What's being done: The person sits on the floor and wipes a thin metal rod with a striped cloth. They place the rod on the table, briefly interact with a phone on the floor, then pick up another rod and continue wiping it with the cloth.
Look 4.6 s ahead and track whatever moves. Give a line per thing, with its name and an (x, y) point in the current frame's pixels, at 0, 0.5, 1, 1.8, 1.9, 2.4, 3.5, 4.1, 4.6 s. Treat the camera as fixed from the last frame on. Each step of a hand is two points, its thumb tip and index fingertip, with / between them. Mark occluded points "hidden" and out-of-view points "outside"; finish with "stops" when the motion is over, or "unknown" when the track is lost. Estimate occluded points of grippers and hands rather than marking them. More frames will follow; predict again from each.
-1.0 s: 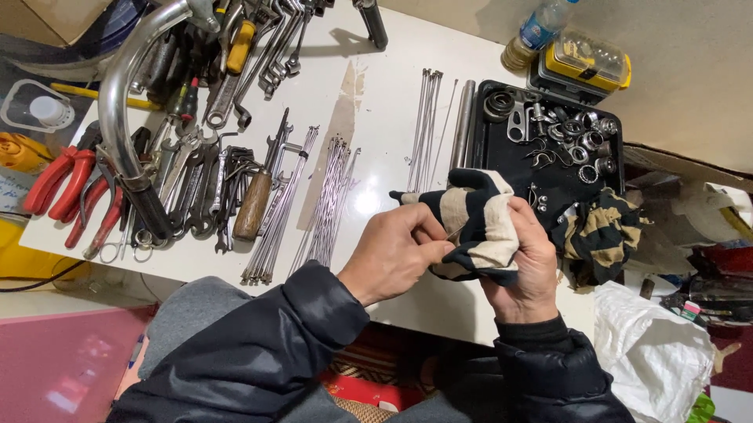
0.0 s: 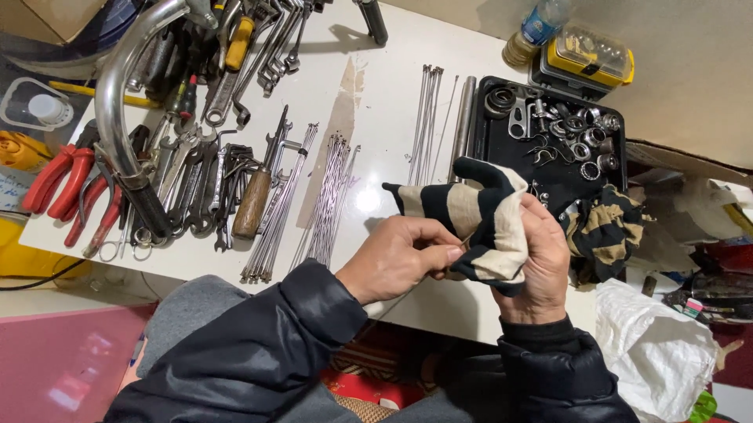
black and cream striped cloth: (476, 223) (472, 223) (471, 225) (478, 216) (475, 218) (470, 230) (452, 244) (451, 244) (449, 237)
thin metal rod (spoke): (424, 277) (410, 262) (416, 267) (425, 270) (425, 273) (404, 238) (369, 230) (364, 229) (376, 240)
left hand: (458, 252)/(464, 249) (450, 243)/(444, 238) (454, 244)/(456, 239) (456, 237)/(465, 245) (459, 241)/(466, 246) (445, 225)/(446, 229) (442, 223)/(418, 235) (440, 223)/(414, 238) (439, 224)/(427, 242)
right hand: (512, 205)/(502, 197) (506, 209)/(501, 199) (504, 215)/(496, 207) (522, 198)/(518, 192) (517, 199)/(514, 187) (496, 211)/(495, 201) (473, 229)/(468, 221) stops

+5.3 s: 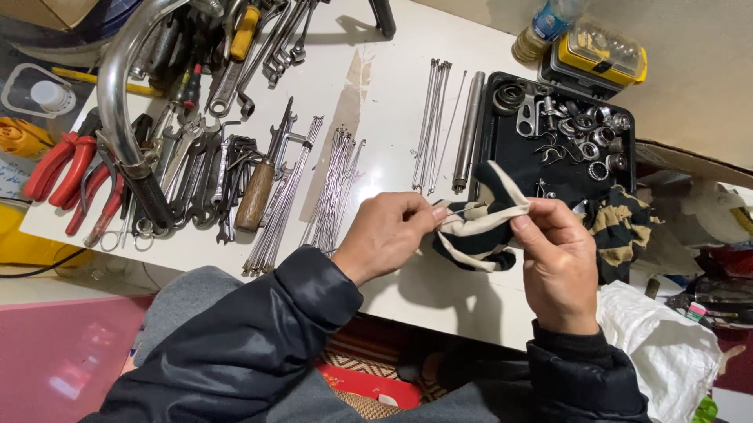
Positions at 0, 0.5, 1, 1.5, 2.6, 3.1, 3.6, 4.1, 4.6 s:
black and cream striped cloth: (480, 221) (473, 213) (466, 258) (454, 214) (477, 271) (453, 262) (479, 237) (457, 257) (448, 246)
thin metal rod (spoke): (419, 234) (410, 234) (376, 227) (397, 240) (391, 227) (402, 243) (446, 227) (461, 227) (462, 206)
left hand: (441, 207)/(435, 230) (446, 212)/(441, 235) (449, 222)/(435, 230) (444, 224)/(436, 242) (462, 225)/(442, 235) (459, 218)/(453, 237) (436, 224)/(436, 231) (450, 226)/(446, 220) (448, 207)/(450, 218)
right hand: (517, 216)/(516, 202) (499, 219)/(499, 205) (485, 232)/(478, 234) (481, 231)/(482, 219) (499, 223)/(496, 220) (483, 227)/(478, 218) (531, 213)/(527, 212) (494, 218)/(495, 218) (465, 240)/(469, 203)

